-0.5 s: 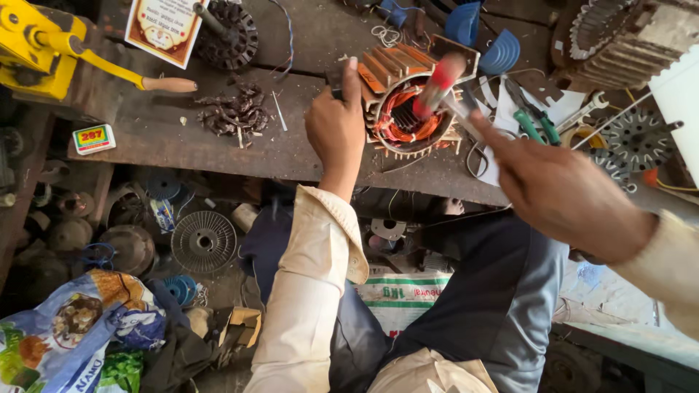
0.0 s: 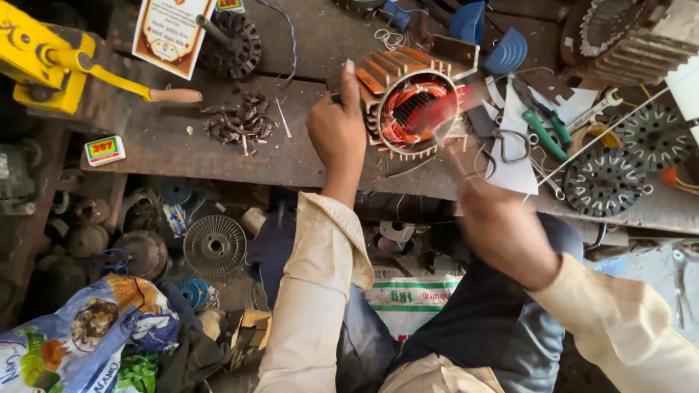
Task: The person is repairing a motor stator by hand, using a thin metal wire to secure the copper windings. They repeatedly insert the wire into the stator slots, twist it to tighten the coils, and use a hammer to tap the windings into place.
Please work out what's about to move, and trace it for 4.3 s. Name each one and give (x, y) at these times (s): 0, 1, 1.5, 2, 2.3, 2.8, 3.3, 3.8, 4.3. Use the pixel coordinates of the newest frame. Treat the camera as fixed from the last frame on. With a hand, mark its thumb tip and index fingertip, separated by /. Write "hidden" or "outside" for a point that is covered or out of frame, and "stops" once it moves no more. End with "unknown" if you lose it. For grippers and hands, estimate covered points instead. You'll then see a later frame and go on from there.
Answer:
red-headed mallet hammer: (450, 158) (437, 168) (473, 135) (463, 142) (450, 144) (463, 141) (496, 148) (460, 172) (434, 140)
right hand: (480, 184)/(487, 126) (433, 204)/(448, 153) (479, 191)/(479, 134) (488, 183)/(446, 134) (492, 186)/(452, 143) (491, 199)/(472, 155) (485, 181)/(501, 140) (453, 194)/(467, 160) (442, 175)/(448, 139)

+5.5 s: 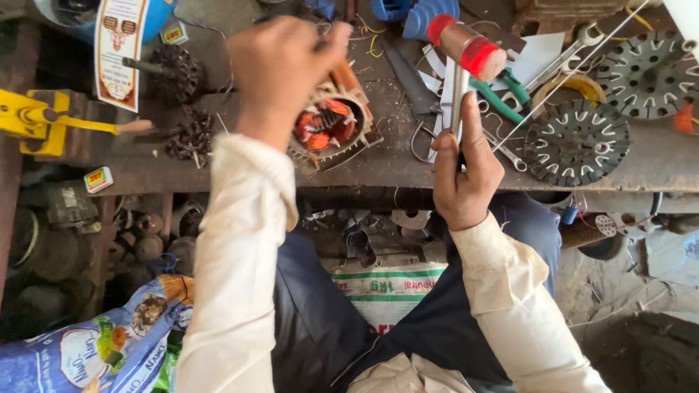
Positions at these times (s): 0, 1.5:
red-headed mallet hammer: (459, 115) (417, 177)
orange finned motor stator with copper windings: (328, 111) (325, 92)
left hand: (335, 29)/(299, 58) (355, 132)/(275, 71)
right hand: (450, 136)/(472, 99) (373, 55)/(374, 42)

